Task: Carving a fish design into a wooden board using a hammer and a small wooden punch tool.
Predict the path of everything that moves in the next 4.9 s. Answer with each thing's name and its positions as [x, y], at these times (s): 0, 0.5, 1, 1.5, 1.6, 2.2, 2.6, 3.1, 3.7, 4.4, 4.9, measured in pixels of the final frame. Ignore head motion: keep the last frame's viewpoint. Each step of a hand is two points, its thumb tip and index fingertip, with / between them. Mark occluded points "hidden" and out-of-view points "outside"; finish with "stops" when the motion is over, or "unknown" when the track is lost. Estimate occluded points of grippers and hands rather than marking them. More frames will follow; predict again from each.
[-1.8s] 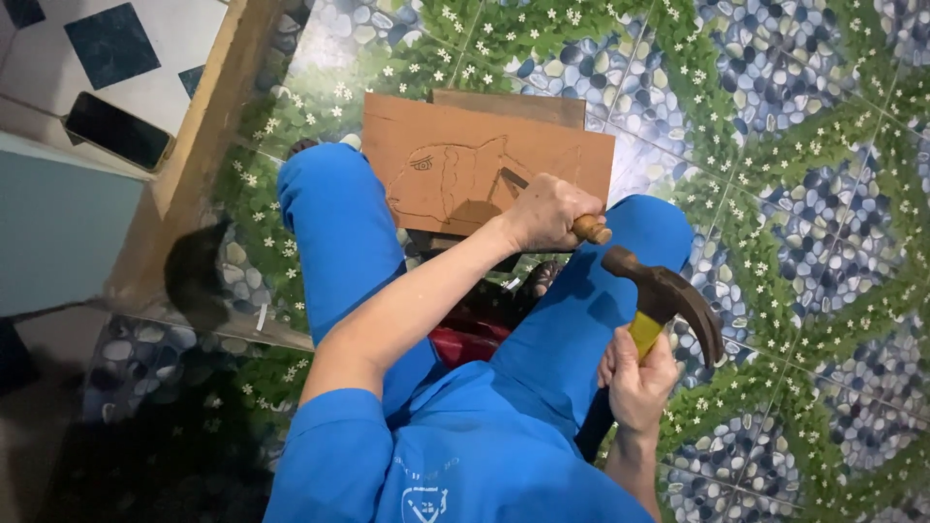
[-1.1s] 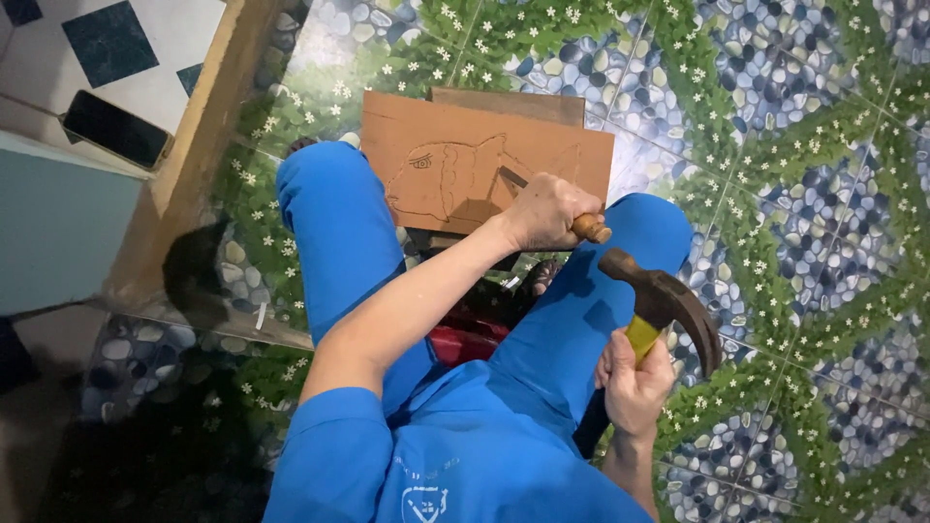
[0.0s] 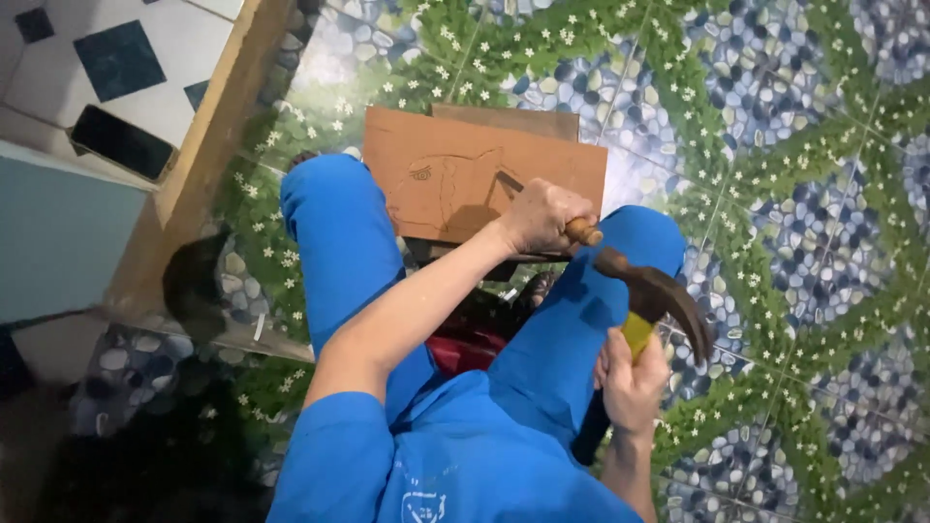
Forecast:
claw hammer with yellow and black handle: [635, 334] [636, 331] [646, 320] [635, 311] [634, 310] [644, 310] [652, 322] [659, 329] [661, 334] [644, 333] [641, 341]
wooden-handled punch tool: [554, 209] [554, 205] [529, 224] [489, 220] [492, 239] [546, 253] [552, 222] stops
left hand: [590, 227]/[581, 229] [589, 217]/[579, 220] [562, 237]/[562, 206] [537, 206]/[504, 157] [532, 220]/[516, 175] [571, 277]/[570, 259] [587, 259]/[575, 232] [604, 233]/[577, 233] [611, 226]/[575, 229] [606, 222]/[572, 230] [603, 221]/[572, 232]
right hand: [617, 330]/[609, 344] [618, 326]/[612, 339] [632, 317]/[624, 328] [620, 309]/[614, 323] [619, 307]/[613, 321] [633, 309]/[627, 317] [640, 318]/[634, 322] [643, 327]/[638, 329] [644, 332]/[638, 336] [629, 325]/[619, 340] [624, 331]/[612, 347]

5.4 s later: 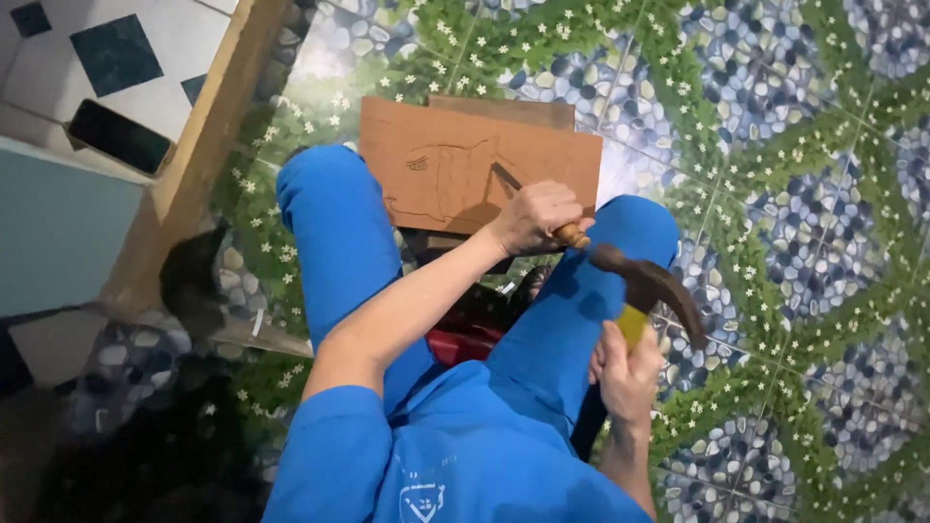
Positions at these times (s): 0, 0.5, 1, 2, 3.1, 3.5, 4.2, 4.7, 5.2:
claw hammer with yellow and black handle: [631, 325] [636, 324] [627, 321] [627, 289] [628, 286] [628, 278] [608, 237] [595, 241] [593, 242]
wooden-handled punch tool: [543, 211] [540, 211] [546, 211] [501, 276] [528, 302] [505, 212] [495, 115] [511, 121] [509, 121]
left hand: [594, 220]/[564, 228] [591, 218]/[559, 227] [592, 217]/[568, 223] [535, 301]/[543, 267] [584, 337]/[565, 297] [537, 217]/[533, 202] [528, 96]/[520, 93] [558, 112]/[533, 117] [556, 111]/[539, 113]
right hand: [614, 325]/[606, 342] [621, 320]/[615, 333] [612, 319]/[606, 331] [614, 289]/[610, 294] [616, 281]/[608, 288] [614, 271]/[612, 277] [595, 240]/[587, 243] [578, 246]/[574, 246] [575, 247]/[572, 248]

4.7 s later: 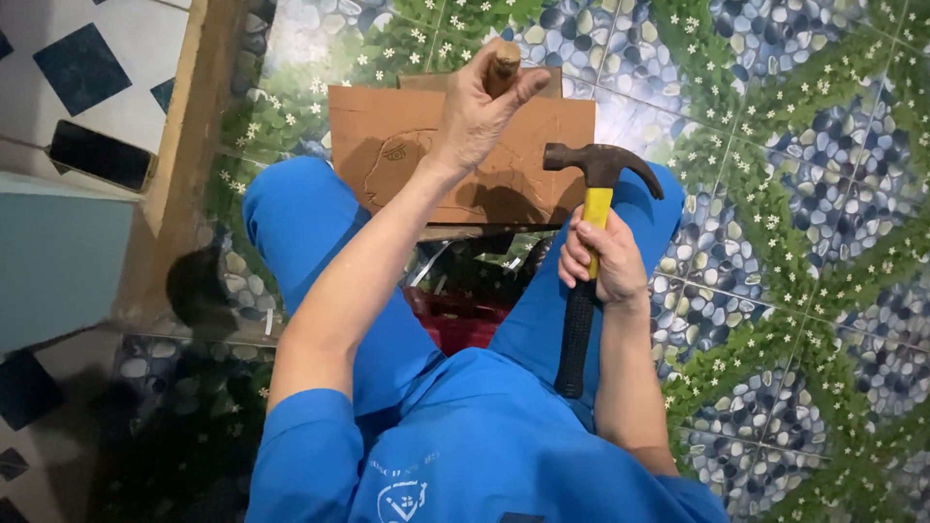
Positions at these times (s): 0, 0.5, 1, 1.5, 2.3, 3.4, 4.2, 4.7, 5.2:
claw hammer with yellow and black handle: [596, 218] [594, 220] [594, 219] [593, 219] [593, 219] [576, 37] [622, 9] [625, 13] [613, 23]
wooden-handled punch tool: [490, 96] [488, 97] [487, 90] [491, 91] [489, 88] [504, 82] stops
left hand: [541, 81]/[515, 88] [539, 80]/[522, 83] [521, 70]/[510, 64] [521, 77]/[511, 51] [518, 72]/[508, 43] [533, 69]/[526, 84] [531, 74]/[524, 46] [534, 76]/[529, 34] [533, 78]/[529, 59]
right hand: [578, 225]/[573, 225] [575, 226]/[572, 227] [576, 227]/[573, 228] [576, 226]/[573, 227] [576, 226]/[574, 227] [559, 58]/[576, 71] [600, 17]/[591, 8] [599, 25]/[602, 40] [594, 40]/[602, 54]

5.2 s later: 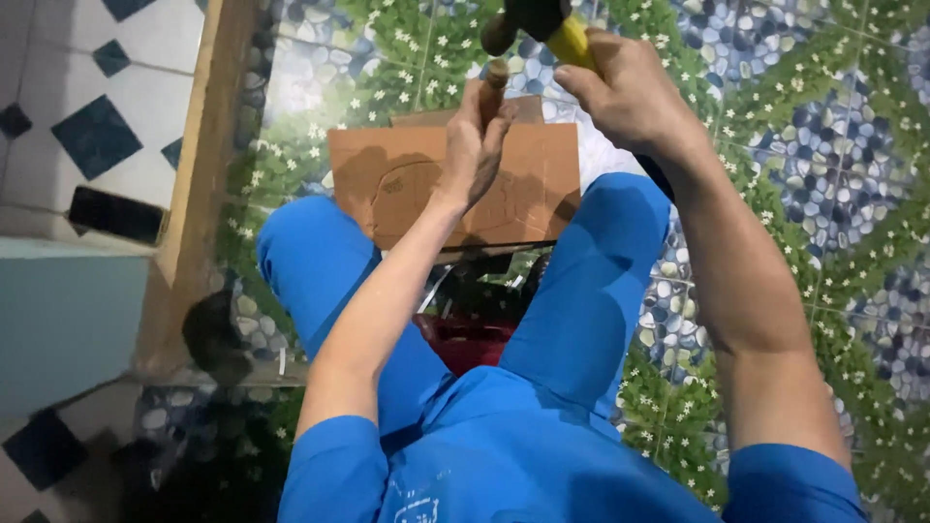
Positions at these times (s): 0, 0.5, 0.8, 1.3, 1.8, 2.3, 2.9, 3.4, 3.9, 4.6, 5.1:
claw hammer with yellow and black handle: [577, 52] [585, 58] [618, 109] [618, 120] [620, 71] [614, 59] [598, 53] [603, 68] [629, 46] [625, 150] [622, 159]
wooden-handled punch tool: [487, 110] [486, 113] [488, 108] [491, 111] [499, 112] [501, 114] [498, 113] [504, 112] [498, 112] [506, 120] [507, 122]
left hand: [510, 107]/[505, 90] [508, 109]/[501, 102] [518, 100]/[510, 90] [517, 107]/[506, 102] [524, 112]/[513, 110] [524, 113]/[506, 116] [524, 111]/[517, 100] [532, 113]/[519, 96] [523, 113]/[520, 83] [536, 122]/[526, 121] [536, 125]/[526, 124]
right hand: [562, 69]/[571, 81] [568, 72]/[563, 66] [596, 112]/[607, 134] [596, 126]/[610, 145] [599, 82]/[604, 113] [591, 66]/[599, 89] [584, 71]/[586, 83] [585, 84]/[591, 98] [608, 62]/[618, 79] [604, 155]/[609, 174] [603, 166]/[606, 180]

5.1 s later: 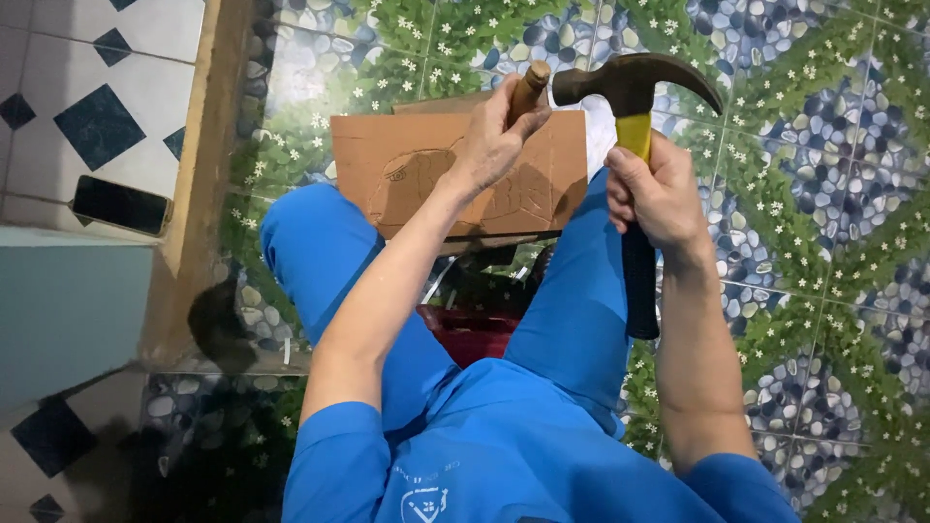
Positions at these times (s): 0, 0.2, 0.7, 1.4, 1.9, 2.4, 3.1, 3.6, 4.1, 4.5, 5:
claw hammer with yellow and black handle: [634, 145] [631, 147] [626, 149] [652, 114] [663, 114] [663, 121] [653, 171] [662, 188] [654, 193] [651, 193] [659, 194]
wooden-handled punch tool: [516, 109] [516, 109] [520, 110] [525, 118] [527, 118] [531, 118] [531, 129] [526, 128] [528, 130] [528, 131] [533, 137]
left hand: [546, 111]/[535, 110] [546, 112]/[540, 103] [550, 114]/[543, 110] [554, 125]/[546, 119] [557, 127]/[555, 114] [561, 129]/[552, 124] [578, 141]/[556, 142] [567, 134]/[549, 137] [571, 133]/[557, 134] [569, 135]/[560, 136] [576, 146]/[556, 147]
right hand: [614, 153]/[617, 167] [611, 154]/[614, 167] [605, 156]/[609, 171] [626, 115]/[632, 148] [635, 114]/[641, 138] [641, 124]/[630, 149] [635, 169]/[627, 192] [639, 188]/[638, 208] [630, 194]/[631, 207] stops

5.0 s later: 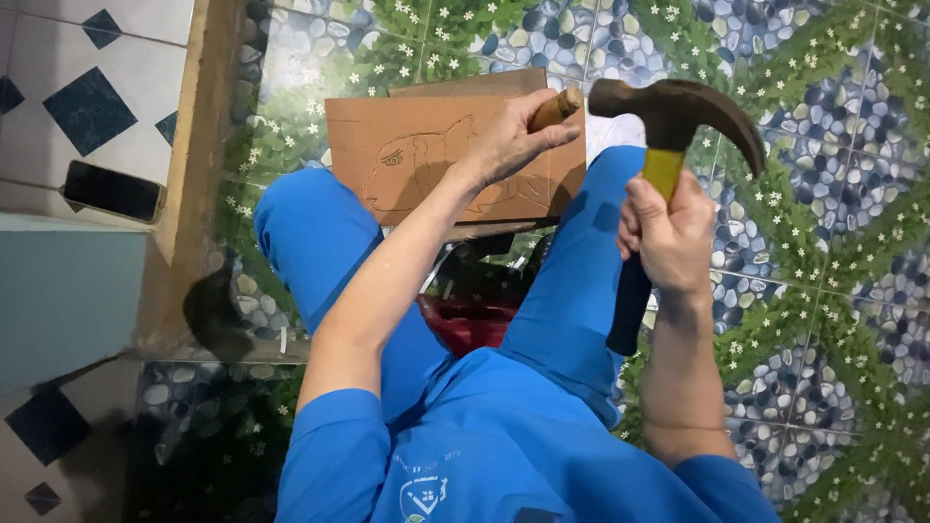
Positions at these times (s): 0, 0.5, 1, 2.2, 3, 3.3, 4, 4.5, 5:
claw hammer with yellow and black handle: [661, 180] [650, 166] [656, 176] [666, 210] [662, 212] [666, 212] [653, 209] [684, 214] [665, 219]
wooden-handled punch tool: [533, 122] [536, 130] [537, 132] [539, 134] [538, 139] [537, 137] [541, 146] stops
left hand: [577, 131]/[557, 133] [589, 146]/[595, 114] [578, 152]/[578, 129] [590, 152]/[569, 152] [585, 158]/[583, 151] [586, 156]/[554, 154] [578, 171]/[570, 157] [575, 161]/[563, 157] [575, 181]/[560, 169]
right hand: [634, 180]/[633, 199] [632, 166]/[629, 199] [636, 171]/[633, 210] [641, 209]/[636, 228] [638, 212]/[635, 228] [640, 211]/[637, 227] [632, 206]/[626, 230] [656, 207]/[642, 232] [638, 216]/[630, 240]

